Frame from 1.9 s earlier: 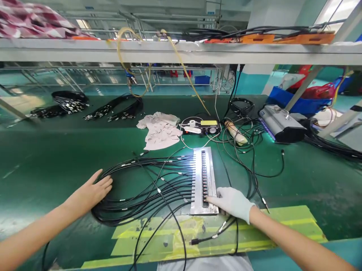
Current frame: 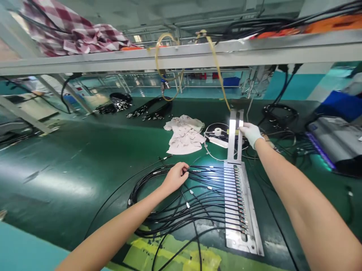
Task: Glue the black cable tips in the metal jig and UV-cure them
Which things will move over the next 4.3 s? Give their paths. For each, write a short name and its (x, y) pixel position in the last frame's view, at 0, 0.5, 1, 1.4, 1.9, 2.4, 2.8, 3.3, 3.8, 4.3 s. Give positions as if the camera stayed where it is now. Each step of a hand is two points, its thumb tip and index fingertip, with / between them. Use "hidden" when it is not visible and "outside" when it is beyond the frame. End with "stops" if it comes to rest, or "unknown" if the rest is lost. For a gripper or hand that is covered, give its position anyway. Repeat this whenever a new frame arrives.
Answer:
slotted metal jig with hinged lid: (240, 203) (241, 203) (241, 215) (241, 219) (241, 212) (241, 209) stops
bundle of black cables: (175, 197) (177, 192) (176, 201) (176, 202) (177, 202) (177, 201) (183, 203) (178, 202) (187, 200) (179, 200)
left hand: (188, 173)/(190, 169) (189, 171)/(188, 167) (188, 177)/(188, 175) (155, 169)/(151, 171) (176, 176)/(166, 180) (200, 177)/(196, 174) (187, 184)/(188, 181) (182, 187)/(185, 186) (207, 206)/(209, 201) (194, 181)/(192, 176)
right hand: (238, 126)/(240, 126) (243, 124)/(245, 124) (239, 134)/(242, 132) (239, 152)/(243, 142) (241, 160)/(242, 148) (256, 193)/(253, 184) stops

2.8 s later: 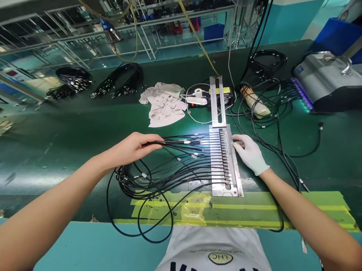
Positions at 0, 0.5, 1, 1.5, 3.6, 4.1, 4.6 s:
bundle of black cables: (161, 166) (164, 167) (165, 162) (165, 166) (157, 178) (157, 165) (157, 161)
left hand: (164, 149)/(167, 147) (167, 155)/(170, 154) (189, 163)/(192, 160) (179, 147)/(176, 144) (176, 175)/(172, 151) (181, 178)/(185, 168) unknown

